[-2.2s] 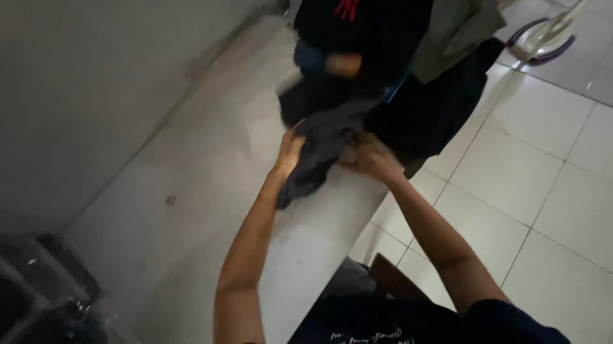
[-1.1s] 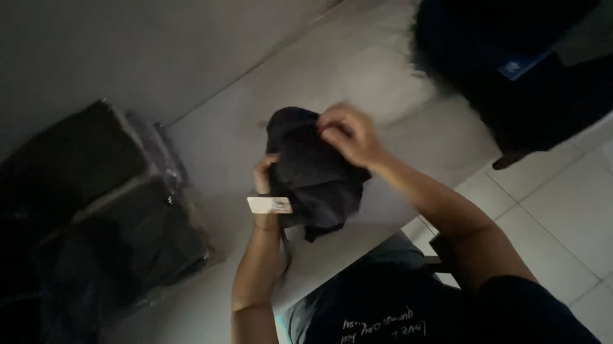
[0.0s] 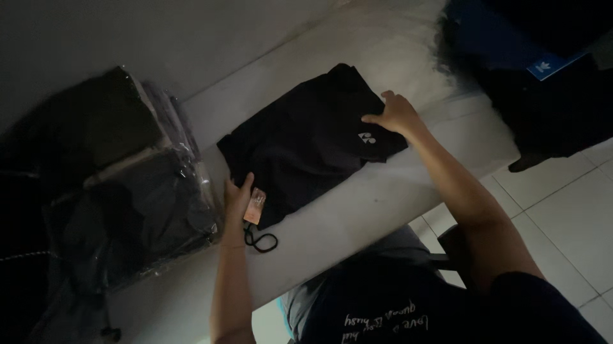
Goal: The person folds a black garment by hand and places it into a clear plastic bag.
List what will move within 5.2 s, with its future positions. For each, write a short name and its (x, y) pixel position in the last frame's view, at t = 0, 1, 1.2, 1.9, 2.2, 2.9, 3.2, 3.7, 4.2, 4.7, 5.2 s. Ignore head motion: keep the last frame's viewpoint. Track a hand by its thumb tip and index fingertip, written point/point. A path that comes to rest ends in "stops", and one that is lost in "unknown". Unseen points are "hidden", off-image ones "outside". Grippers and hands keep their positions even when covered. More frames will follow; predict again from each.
black drawstring shorts: (306, 143) (309, 139) (331, 177) (338, 177) (338, 176) (333, 184) (336, 184) (335, 178) stops
clear plastic bag: (397, 57) (397, 57) (397, 57) (397, 57) (397, 57) (397, 57) (397, 57) (397, 57) (397, 57) (399, 55) (410, 61)
left hand: (253, 177)/(232, 172) (252, 221)/(249, 194) (254, 232)/(276, 228) (253, 171)/(232, 161) (248, 166)/(234, 158) (241, 166)/(224, 165) (248, 168)/(229, 163) (246, 171)/(233, 161) (246, 169)/(231, 163) (246, 170)/(231, 164) (228, 163)/(236, 176)
right hand: (360, 119)/(384, 96) (420, 95)/(417, 101) (416, 143)/(403, 143) (380, 105)/(389, 92) (379, 107)/(381, 105) (362, 113)/(362, 109) (360, 101)/(368, 92) (398, 79)/(407, 67) (287, 133)/(290, 127) (362, 93)/(363, 94) (374, 92)/(367, 92)

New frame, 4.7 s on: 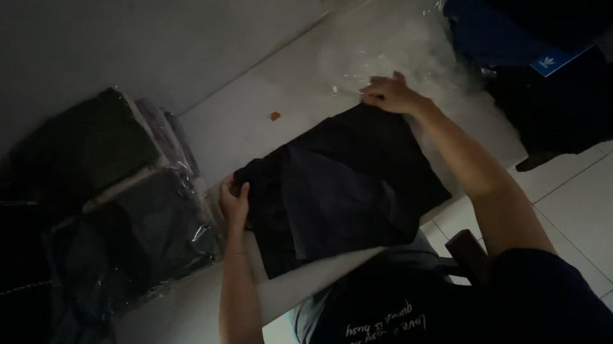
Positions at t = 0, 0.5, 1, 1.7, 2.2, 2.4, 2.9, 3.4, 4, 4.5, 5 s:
black drawstring shorts: (337, 189) (336, 186) (338, 194) (327, 183) (327, 183) (327, 183) (327, 183) (327, 183) (327, 183) (329, 175) (332, 181)
clear plastic bag: (397, 62) (410, 68) stops
left hand: (247, 182)/(232, 177) (229, 178)/(238, 189) (224, 182)/(226, 183) (235, 185)/(220, 185) (306, 192)/(288, 168) (311, 197)/(297, 173) (264, 218)/(273, 206) (296, 150)/(301, 142) (304, 187)/(303, 167) (388, 192)/(391, 176) (445, 228)/(438, 194)
right hand: (361, 98)/(362, 98) (373, 96)/(366, 96) (363, 118)/(362, 115) (365, 101)/(365, 88) (320, 160)/(309, 143) (336, 146)/(328, 127) (346, 123)/(347, 104) (348, 123)/(349, 104) (364, 168)/(354, 145) (394, 115)/(403, 108) (387, 118)/(397, 110)

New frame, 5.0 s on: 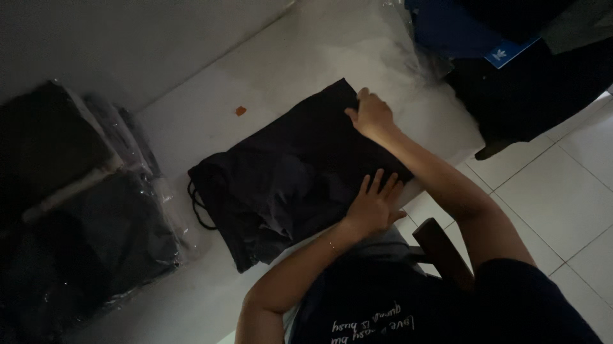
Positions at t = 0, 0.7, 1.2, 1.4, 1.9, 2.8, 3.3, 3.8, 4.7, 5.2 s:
left hand: (408, 215)/(401, 183) (281, 218)/(272, 208) (233, 150)/(222, 138) (217, 173)/(206, 164) (225, 172)/(209, 158) (233, 173)/(219, 165) (243, 176)/(227, 168) (311, 231)/(314, 221) (236, 180)/(245, 177) (223, 158)/(206, 152)
right hand: (350, 108)/(360, 101) (313, 198)/(314, 182) (331, 127)/(336, 130) (317, 104)/(338, 110) (338, 83)/(348, 83) (341, 139)/(368, 133) (380, 170)/(375, 153) (404, 174)/(401, 157) (328, 112)/(337, 93) (316, 104)/(326, 85)

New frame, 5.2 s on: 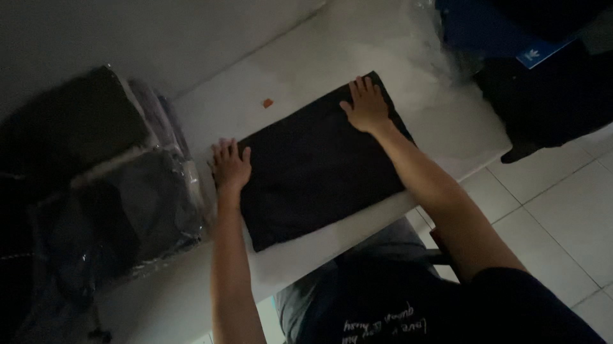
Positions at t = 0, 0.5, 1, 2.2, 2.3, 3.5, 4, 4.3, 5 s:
left hand: (249, 147)/(234, 141) (241, 147)/(234, 149) (274, 166)/(259, 151) (277, 231)/(284, 235) (279, 231)/(292, 231) (283, 231)/(290, 220) (299, 214)/(302, 202) (314, 212)/(305, 183) (304, 117)/(298, 105)
right hand: (340, 101)/(351, 84) (321, 118)/(322, 99) (351, 90)/(361, 66) (419, 176)/(415, 167) (418, 169)/(417, 165) (399, 152)/(400, 149) (382, 167)/(377, 153) (357, 178)/(348, 151) (345, 218)/(342, 212)

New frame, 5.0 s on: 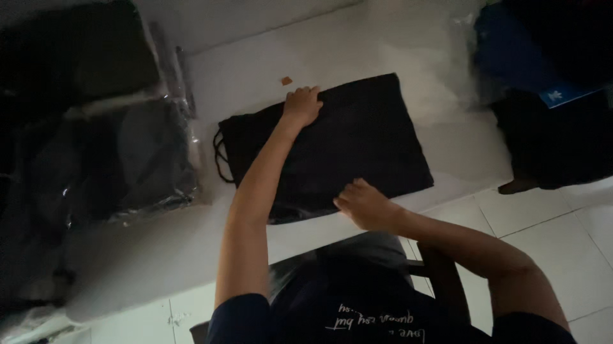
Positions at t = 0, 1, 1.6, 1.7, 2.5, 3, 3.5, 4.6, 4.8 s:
black drawstring shorts: (326, 148) (328, 156) (311, 79) (308, 116) (316, 158) stops
left hand: (321, 103)/(318, 90) (282, 106)/(266, 99) (229, 120)/(220, 115) (246, 163)/(235, 157) (258, 145)/(251, 149) (314, 151)/(308, 138) (281, 147)/(264, 128) (284, 137)/(287, 113) (286, 141)/(286, 123)
right hand: (342, 211)/(340, 204) (406, 145)/(398, 136) (398, 91)/(407, 80) (385, 133)/(393, 124) (348, 112)/(357, 109) (311, 149)/(303, 129) (337, 125)/(352, 101) (297, 109)/(286, 101) (298, 106)/(280, 100)

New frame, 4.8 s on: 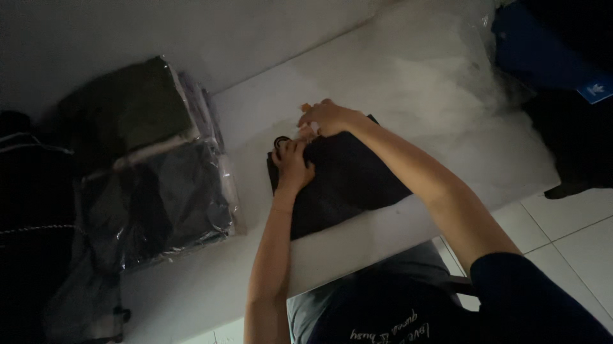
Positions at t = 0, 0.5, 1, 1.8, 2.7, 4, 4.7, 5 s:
clear plastic bag: (441, 69) (441, 69) (441, 69) (441, 69) (441, 69) (350, 168) (321, 180) (311, 185)
left hand: (308, 164)/(307, 146) (310, 162)/(310, 151) (307, 157)/(309, 148) (306, 148)/(297, 138) (311, 139)/(298, 122) (315, 150)/(313, 159) (312, 186)/(299, 161) (308, 187)/(297, 163)
right hand: (317, 129)/(299, 125) (300, 127)/(296, 117) (298, 149)/(294, 143) (347, 145)/(351, 118) (419, 100)/(427, 81) (378, 147)/(367, 133) (355, 135)/(353, 129) (371, 119)/(379, 114)

